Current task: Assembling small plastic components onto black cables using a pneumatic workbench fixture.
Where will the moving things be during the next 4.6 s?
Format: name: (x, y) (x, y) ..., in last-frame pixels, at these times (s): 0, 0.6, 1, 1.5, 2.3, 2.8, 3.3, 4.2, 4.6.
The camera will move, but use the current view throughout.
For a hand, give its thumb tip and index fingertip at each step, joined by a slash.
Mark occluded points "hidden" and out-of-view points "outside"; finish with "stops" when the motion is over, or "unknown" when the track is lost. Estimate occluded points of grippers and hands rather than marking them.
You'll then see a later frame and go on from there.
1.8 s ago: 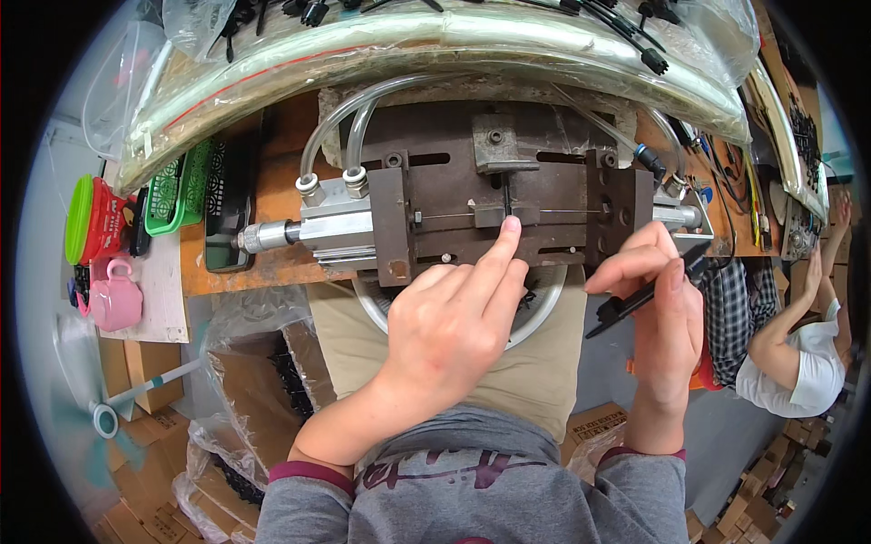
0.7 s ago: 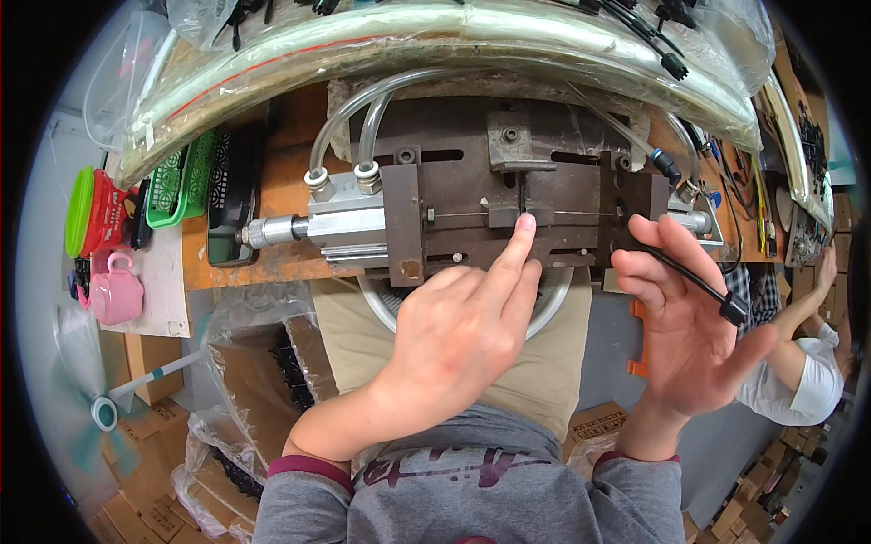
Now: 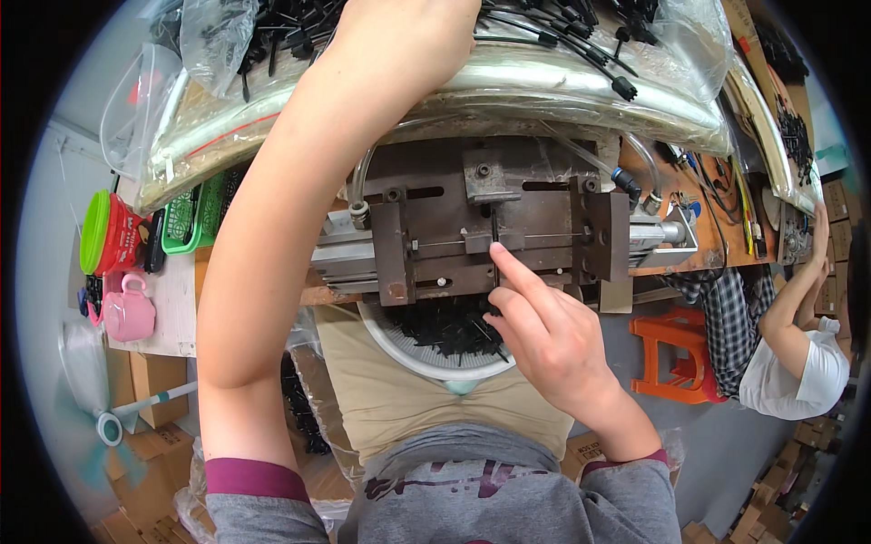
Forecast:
black cable with plastic end cap: hidden (501, 123) (488, 251) (497, 229) hidden hidden hidden hidden hidden
small bunch of black capped cables: hidden hidden hidden (598, 31) (580, 253) (558, 337) (622, 308) (633, 280) (596, 316)
black cable with plastic end cap: hidden hidden hidden hidden hidden (506, 282) (498, 233) hidden hidden
left hand: (455, 35)/(443, 28) (456, 196)/(467, 149) (494, 345)/(495, 313) (501, 319)/(501, 297) (511, 334)/(503, 261) (500, 363)/(493, 308) (491, 318)/(505, 292) (497, 334)/(497, 308) (501, 317)/(503, 288)
right hand: (502, 320)/(506, 302) (568, 167)/(590, 134) (596, 51)/(561, 4) (604, 38)/(595, 13) (538, 260)/(545, 237) (529, 296)/(540, 273) (574, 285)/(594, 265) (618, 262)/(577, 271) (585, 297)/(556, 326)

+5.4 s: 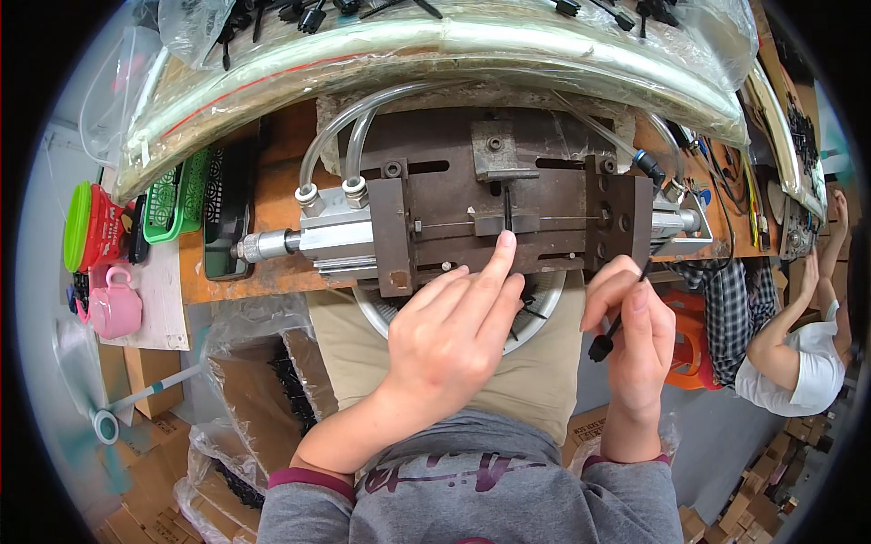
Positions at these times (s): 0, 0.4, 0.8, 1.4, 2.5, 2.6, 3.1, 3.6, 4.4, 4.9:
small bunch of black capped cables: (623, 310) (630, 278) (490, 227) (513, 209) hidden hidden hidden hidden hidden hidden
bunch of black capped cables: hidden hidden hidden outside (670, 84) (658, 206) (597, 278) (631, 313) (597, 336) (595, 309)
black cable with plastic end cap: hidden hidden hidden hidden hidden hidden hidden (500, 269) (510, 239) hidden
left hand: (509, 310)/(510, 281) (519, 323)/(530, 282) (488, 332)/(496, 297) (507, 307)/(510, 283) (525, 346)/(503, 239) (515, 326)/(484, 222) (527, 385)/(514, 297) (502, 354)/(507, 318) (538, 368)/(563, 314) (527, 367)/(547, 306)
right hand: (636, 285)/(590, 318) (623, 263)/(609, 279) outside outside (628, 74)/(600, 64) (608, 205)/(582, 186) (556, 293)/(542, 278) (593, 307)/(578, 287) (568, 332)/(579, 312) (604, 295)/(584, 286)

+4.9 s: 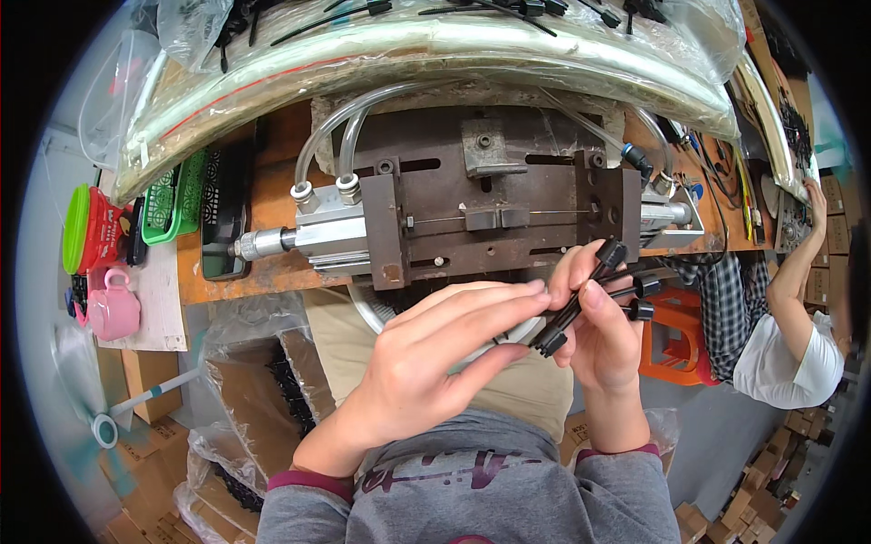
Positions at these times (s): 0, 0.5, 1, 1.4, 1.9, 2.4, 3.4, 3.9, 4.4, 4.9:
bunch of black capped cables: (585, 299) (575, 298) (644, 305) (613, 321) (614, 302) (611, 291) (586, 322) (634, 296) (555, 258) (501, 204)
black cable with plastic end cap: hidden (537, 325) (499, 209) (499, 200) hidden hidden hidden hidden hidden hidden
black cable with plastic end cap: hidden hidden hidden hidden (495, 235) (499, 211) hidden hidden hidden hidden
left hand: (519, 359)/(537, 297) (514, 366)/(521, 323) (499, 307)/(497, 283) (506, 303)/(507, 275) (493, 326)/(506, 288) (505, 314)/(512, 277) (526, 351)/(534, 309) (494, 311)/(505, 284) (486, 294)/(497, 267) (466, 386)/(468, 365)
right hand: (594, 285)/(574, 277) (594, 272)/(569, 281) (607, 299)/(634, 282) (583, 318)/(600, 290) (582, 289)/(599, 268) (603, 285)/(608, 269) (564, 310)/(578, 284) (551, 351)/(633, 262) (537, 313)/(553, 289) (506, 287)/(511, 270)

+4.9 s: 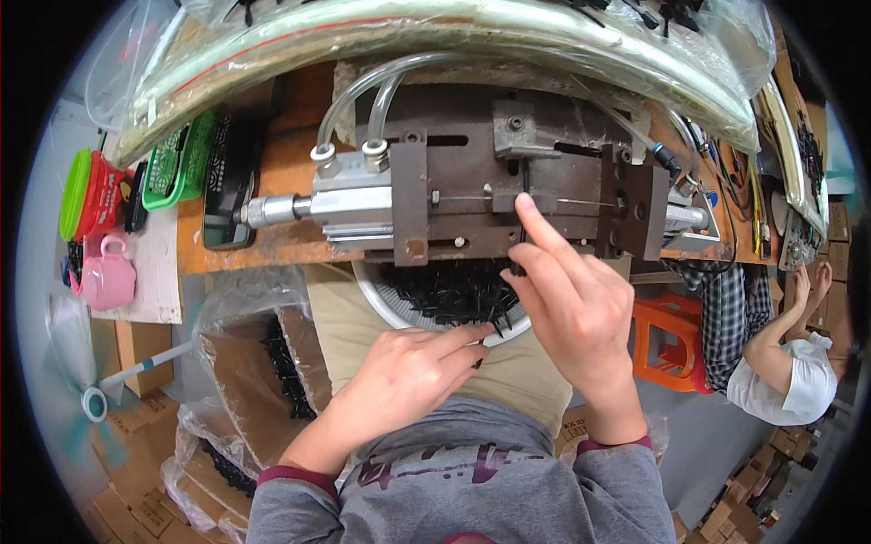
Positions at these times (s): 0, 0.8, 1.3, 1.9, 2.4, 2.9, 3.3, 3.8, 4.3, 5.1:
handful of black capped cables: hidden hidden hidden hidden hidden hidden hidden outside outside (664, 246)
white round basket of black parts: (452, 288) (466, 275) (462, 273) (461, 266) (464, 276) (476, 306) stops
left hand: (473, 375)/(477, 354) (462, 352)/(460, 350) (463, 405)/(476, 379) outside outside unknown
right hand: (523, 276)/(531, 259) (499, 326)/(496, 319) (483, 313)/(480, 292) (481, 322)/(484, 320) (467, 341)/(463, 332) outside outside outside outside (651, 235)/(651, 226)

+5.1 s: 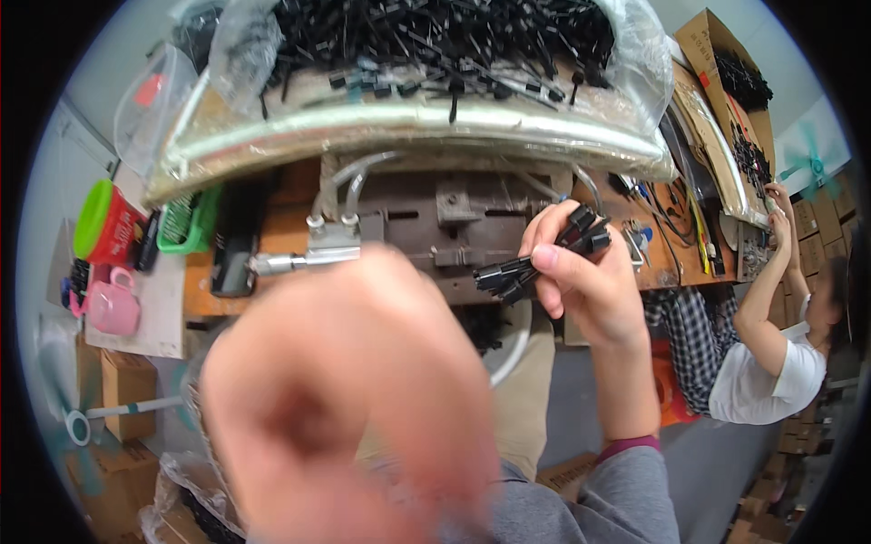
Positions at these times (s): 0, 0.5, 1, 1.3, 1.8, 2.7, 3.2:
handful of black capped cables: (542, 258) (522, 343) (515, 356) (513, 359) (510, 368) (503, 383) (505, 366)
left hand: (387, 393)/(365, 362) outside outside outside outside outside outside
right hand: (526, 251)/(531, 248) (522, 342)/(524, 337) (518, 357)/(520, 352) (517, 359)/(519, 353) unknown

